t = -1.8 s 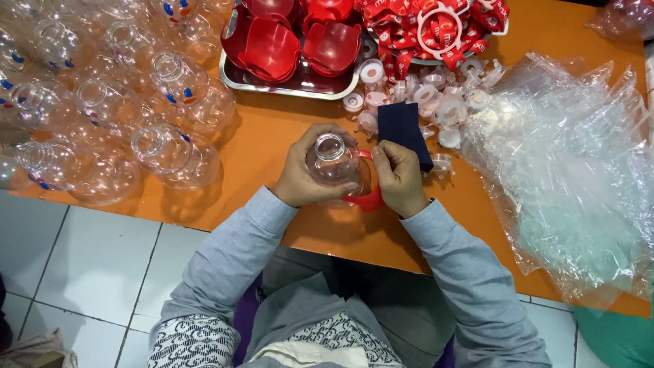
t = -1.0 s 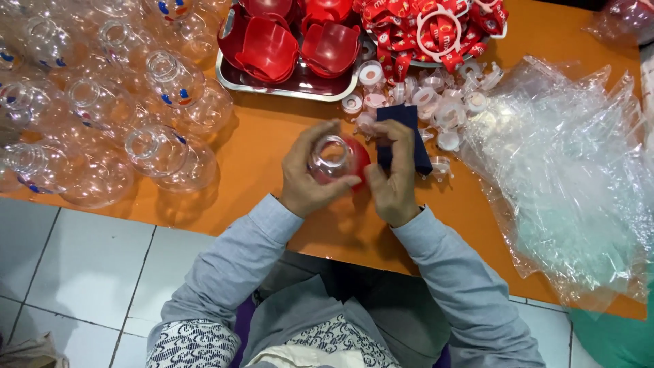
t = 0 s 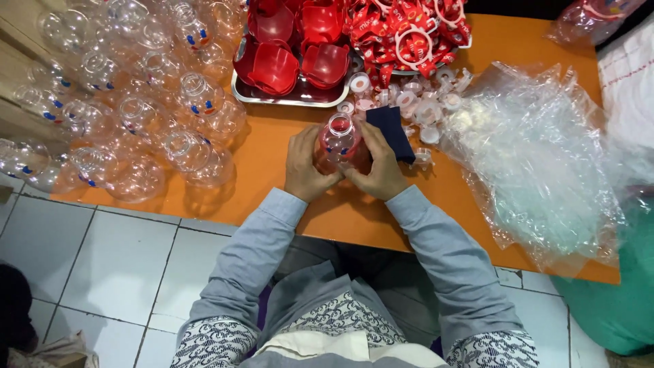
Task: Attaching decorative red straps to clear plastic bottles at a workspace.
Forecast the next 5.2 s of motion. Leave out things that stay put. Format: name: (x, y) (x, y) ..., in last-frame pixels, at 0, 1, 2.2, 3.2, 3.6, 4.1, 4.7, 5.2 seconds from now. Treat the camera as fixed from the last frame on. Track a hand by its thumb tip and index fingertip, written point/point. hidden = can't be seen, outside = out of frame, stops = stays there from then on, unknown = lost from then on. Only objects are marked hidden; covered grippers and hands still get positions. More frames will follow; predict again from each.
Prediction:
red printed strap with pink ring: hidden hidden (429, 57) (400, 163) (385, 160) (364, 179) (367, 188) (359, 191)
navy blue cloth: (390, 131) (380, 122) stops
left hand: (347, 167)/(324, 126) (356, 181)/(330, 121) (327, 126)/(326, 108) (361, 124)/(377, 118) (370, 127)/(384, 118) (348, 170)/(353, 158) (329, 197)/(339, 176) (336, 199)/(336, 183)
right hand: (340, 166)/(353, 118) (377, 116)/(380, 99) outside (455, 137)/(441, 122) (404, 149)/(405, 115) (378, 156)/(380, 165) (388, 176)/(400, 161) (343, 207)/(347, 183)

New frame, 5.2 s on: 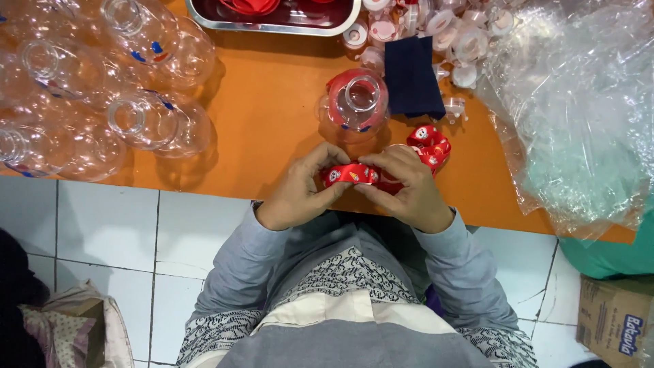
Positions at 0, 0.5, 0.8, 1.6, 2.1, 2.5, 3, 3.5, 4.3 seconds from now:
red printed strap with pink ring: (376, 172) (373, 173) (374, 172) (366, 175) (393, 174) (478, 157) (496, 155) (523, 149) (515, 145)
left hand: (348, 183)/(348, 163) (358, 189)/(346, 182) (345, 176)/(335, 185) (316, 168)/(305, 181) (350, 174)/(355, 159) (321, 165)/(320, 145) (342, 192)/(346, 168) (325, 179)/(338, 168) (329, 176)/(330, 175)
right hand: (356, 188)/(360, 160) (358, 187)/(363, 162) (361, 189)/(365, 163) (367, 189)/(374, 168) (401, 191)/(408, 158) (594, 167)/(623, 116) (611, 143)/(650, 77) outside outside

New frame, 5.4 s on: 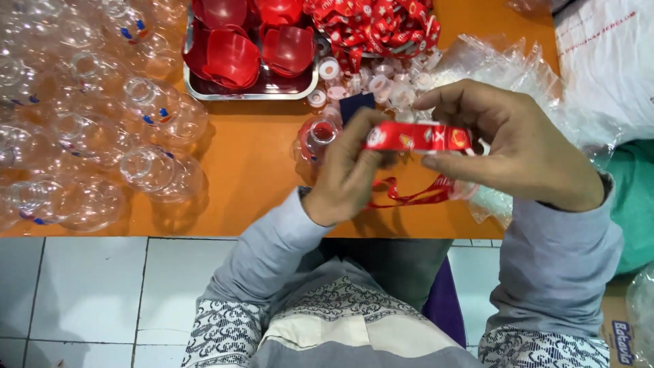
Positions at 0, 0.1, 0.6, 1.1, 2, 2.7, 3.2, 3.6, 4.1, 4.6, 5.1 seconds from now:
red printed strap with pink ring: (417, 153) (413, 152) (418, 145) (422, 157) (434, 126) (426, 175) (429, 179) (427, 171) (423, 172) (433, 131) (446, 139)
left hand: (380, 141)/(394, 134) (365, 130)/(380, 128) (344, 154)/(349, 149) (414, 189)/(419, 107) (475, 125)/(473, 111) (441, 144)/(436, 121) (445, 155)/(434, 136) (440, 144)/(434, 122) (433, 140)/(425, 113) (448, 151)/(457, 118) (358, 157)/(399, 113)
right hand: (428, 160)/(414, 106) (455, 146)/(432, 114) (506, 114)/(485, 93) (435, 149)/(413, 92) (423, 180)/(421, 149) (477, 164)/(451, 156) (447, 161)/(440, 167) (461, 137)/(448, 152) (451, 150)/(447, 144) (430, 183)/(454, 76) (493, 142)/(510, 84)

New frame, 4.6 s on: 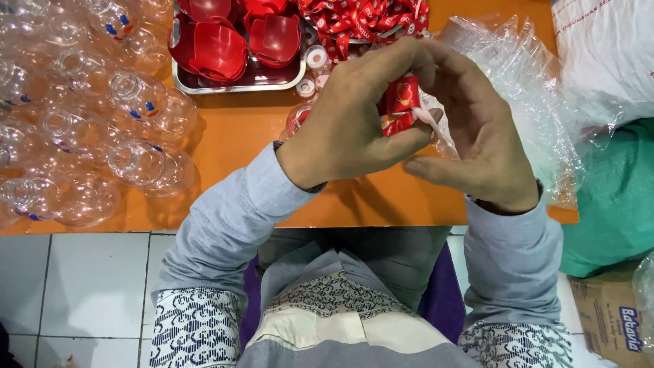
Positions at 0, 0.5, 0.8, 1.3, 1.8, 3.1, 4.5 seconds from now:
clear plastic bottle with red cape: (297, 121) (297, 121) (297, 121) (297, 121) (297, 121) (297, 121) (310, 131)
red printed strap with pink ring: (403, 105) (420, 115) (430, 124) (421, 126) (323, 182) (319, 172) (327, 174)
left hand: (419, 126)/(423, 89) (335, 138)/(372, 91) (292, 117)/(315, 118) (310, 171)/(311, 154) (315, 156)/(308, 173) (286, 103)/(293, 105) (273, 121)/(286, 122)
right hand: (403, 160)/(421, 47) (467, 115)/(482, 53) (551, 103)/(550, 45) (519, 97)/(545, 34) (313, 193)/(296, 134) (325, 100)/(332, 121) (347, 101)/(340, 128)

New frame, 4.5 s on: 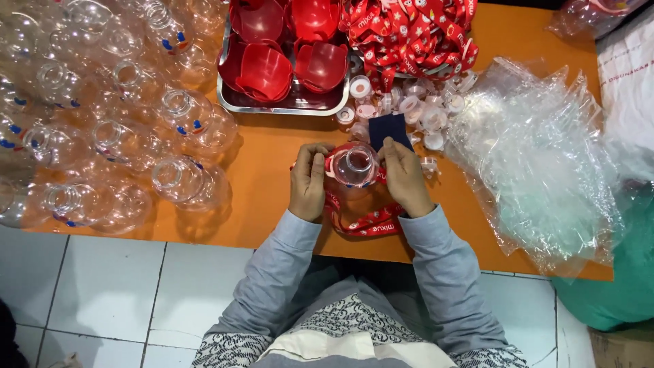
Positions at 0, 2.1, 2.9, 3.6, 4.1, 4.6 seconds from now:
clear plastic bottle with red cape: (355, 169) (360, 166) (354, 173) (378, 162) (397, 165) (394, 174)
red printed strap with pink ring: (363, 210) (384, 211) stops
white and pink bottle cap: hidden hidden hidden hidden (440, 122) (418, 159)
navy blue cloth: (389, 131) (389, 131) (392, 144) (395, 173) stops
left hand: (317, 153)/(328, 154) (371, 192)/(349, 149) (369, 201)/(341, 147) (384, 189)/(371, 129) (406, 193)/(397, 139) (400, 201)/(399, 149)
right hand: (389, 137)/(378, 162) (490, 347)/(496, 315) (400, 144)/(405, 121) (430, 138)/(433, 114) (435, 127)/(442, 112) (419, 153)/(414, 142)

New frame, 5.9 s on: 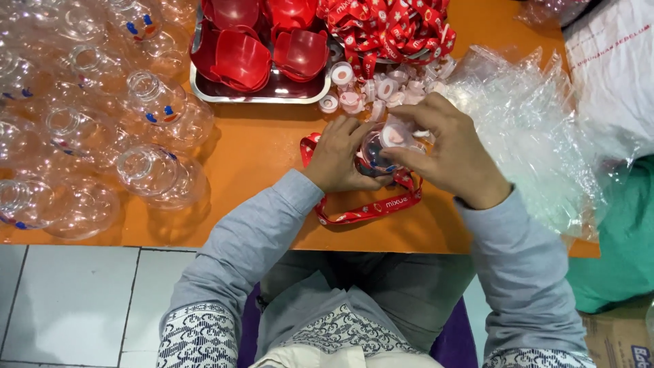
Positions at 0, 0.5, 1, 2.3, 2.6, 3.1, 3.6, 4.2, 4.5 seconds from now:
clear plastic bottle with red cape: (377, 155) (377, 154) (376, 152) (388, 177) (374, 164) (358, 157) (354, 158) stops
red printed strap with pink ring: (373, 208) (373, 208) (373, 208) (375, 235) (373, 233) (368, 232) (354, 227) (354, 220) (351, 219)
left hand: (389, 180)/(377, 121) (388, 181)/(376, 122) (388, 181)/(377, 122) (382, 208)/(359, 113) (362, 158)/(358, 165) (335, 150)/(341, 151) (326, 160)/(331, 143) (302, 174)/(300, 165) (298, 179)/(296, 174)
right hand: (383, 150)/(388, 114) (374, 151)/(393, 97) (374, 152)/(404, 76) (396, 211)/(396, 156) (407, 160)/(397, 182) (389, 152)/(379, 159) (395, 179)/(389, 164) (515, 144)/(533, 134) (515, 127)/(550, 114)

